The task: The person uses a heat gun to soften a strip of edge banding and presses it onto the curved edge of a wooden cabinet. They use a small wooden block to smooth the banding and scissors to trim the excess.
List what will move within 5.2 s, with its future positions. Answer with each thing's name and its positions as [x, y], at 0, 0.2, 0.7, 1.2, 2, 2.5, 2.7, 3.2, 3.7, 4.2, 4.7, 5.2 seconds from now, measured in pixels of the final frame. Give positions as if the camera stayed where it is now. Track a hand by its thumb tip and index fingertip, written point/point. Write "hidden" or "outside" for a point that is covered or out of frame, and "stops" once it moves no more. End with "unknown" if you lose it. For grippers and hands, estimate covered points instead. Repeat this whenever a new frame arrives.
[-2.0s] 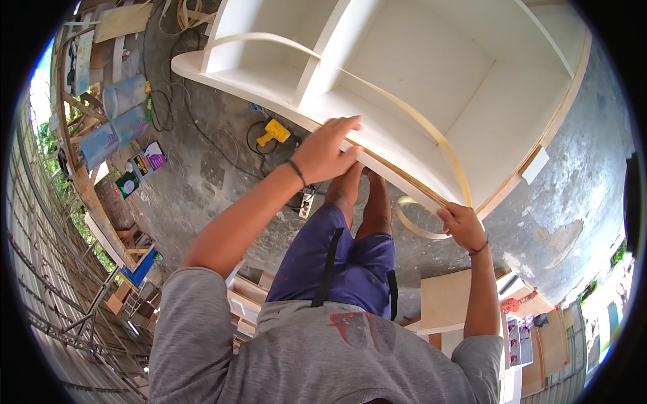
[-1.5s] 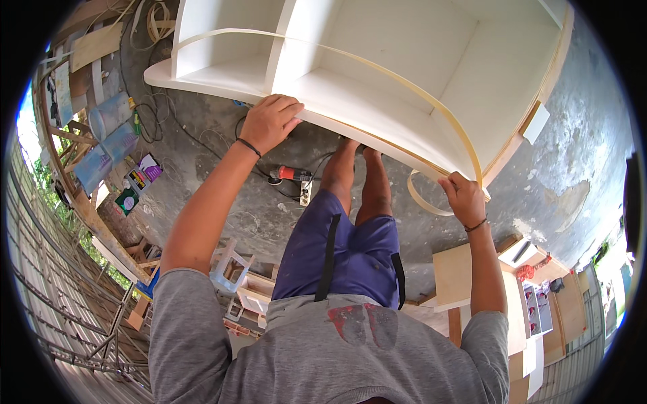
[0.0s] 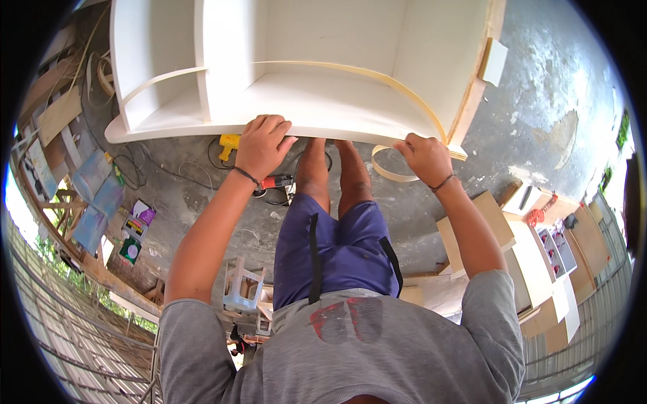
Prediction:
long cream edge banding strip: [339, 68] [346, 62] [391, 65] [381, 78] [475, 132] [493, 146] [492, 145] [462, 138] [401, 123] [412, 118] [423, 102] [338, 91]
left hand: [293, 138]/[289, 125] [307, 137]/[301, 125] [317, 139]/[321, 124] [371, 141]/[372, 126] [373, 140]/[375, 123] [432, 153]/[437, 139] [433, 153]/[440, 141] [439, 154]/[439, 140] [445, 143]/[440, 140] [450, 138]/[446, 127] [371, 133]/[352, 114] [378, 136]/[367, 113]
right hand: [398, 144]/[409, 149] [397, 143]/[408, 148] [388, 143]/[397, 144] [384, 134]/[386, 135] [469, 161]/[468, 162] [466, 158]/[466, 160] [464, 155]/[466, 158] [465, 151]/[467, 154] [455, 149]/[465, 146] [443, 144]/[471, 113] [424, 144]/[447, 107] [372, 124]/[389, 90]

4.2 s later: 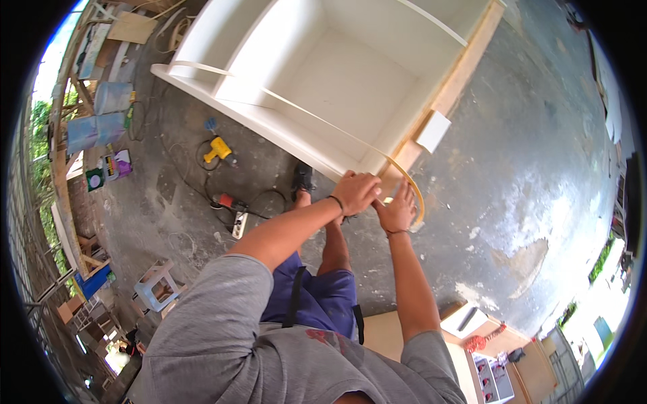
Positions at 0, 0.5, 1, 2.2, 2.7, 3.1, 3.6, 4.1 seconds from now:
long cream edge banding strip: [313, 115] [328, 110] [279, 90] [183, 66] stops
blue-handled scissors: [211, 126] [211, 126] [211, 126] [216, 128] [217, 126] [206, 118] [208, 154] [252, 204]
left hand: [375, 191]/[376, 183] [310, 164]/[303, 147] [312, 166]/[313, 147] [226, 128]/[222, 128] [226, 125]/[223, 125] [211, 124]/[211, 122] [208, 155]/[211, 156] [241, 209]/[247, 211]
right hand: [370, 200]/[405, 180] [350, 191]/[382, 166] [313, 159]/[338, 139] [253, 113]/[262, 97] [251, 116]/[259, 95] [233, 114]/[235, 101] [219, 110]/[224, 95] [243, 218]/[255, 206]

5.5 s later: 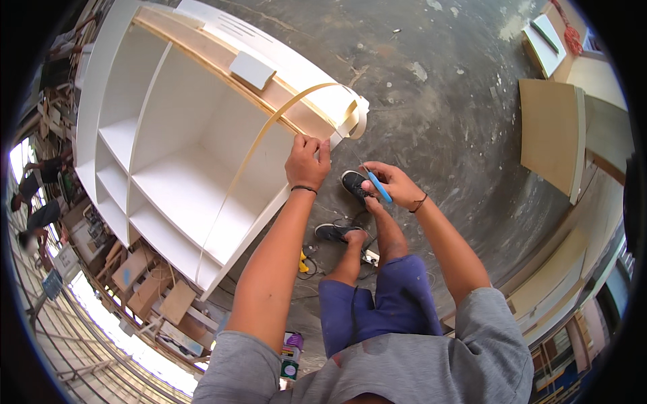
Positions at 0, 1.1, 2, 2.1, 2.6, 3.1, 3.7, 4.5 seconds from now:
long cream edge banding strip: [253, 146] [259, 152] [236, 183] stops
blue-handled scissors: [375, 182] [376, 167] [317, 206] [305, 233] [352, 276] [362, 274] [341, 291] [337, 280]
small white wooden block: [252, 70] [252, 70] [252, 70] [252, 70] [262, 34] [234, 4] [197, 288] [205, 288]
left hand: [327, 142]/[321, 147] [334, 143]/[324, 149] [300, 208]/[308, 192] [289, 225]/[302, 212] [336, 276]/[342, 272] [350, 279]/[355, 273] [339, 293]/[339, 289] [335, 283]/[335, 279]
right hand: [363, 184]/[361, 171] [367, 176]/[374, 165] [320, 217]/[311, 198] [313, 241]/[296, 224] [252, 50]/[258, 28] [223, 28]/[229, 14] [201, 295]/[191, 287] [208, 294]/[200, 288]

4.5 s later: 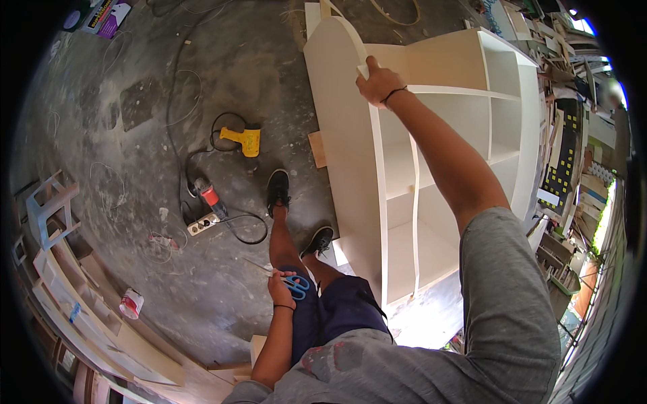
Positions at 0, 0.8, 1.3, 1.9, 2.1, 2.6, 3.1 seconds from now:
blue-handled scissors: [285, 281] [285, 292] [294, 323] [275, 338] [278, 344] [310, 340] [371, 353]
small white wooden block: [364, 72] [374, 180] [375, 240] [376, 293] [372, 311] [365, 343] [391, 349]
left hand: [273, 269]/[282, 273] [272, 283]/[281, 285] [282, 316]/[289, 318] [267, 333]/[273, 334] [264, 337]/[270, 339] [309, 331]/[311, 335] [382, 344]/[379, 343]
right hand: [361, 78]/[372, 64] [372, 191]/[381, 173] [376, 252]/[382, 235] [375, 302]/[383, 290] [367, 343]/[374, 335] [362, 345]/[367, 342] [387, 352]/[390, 348]

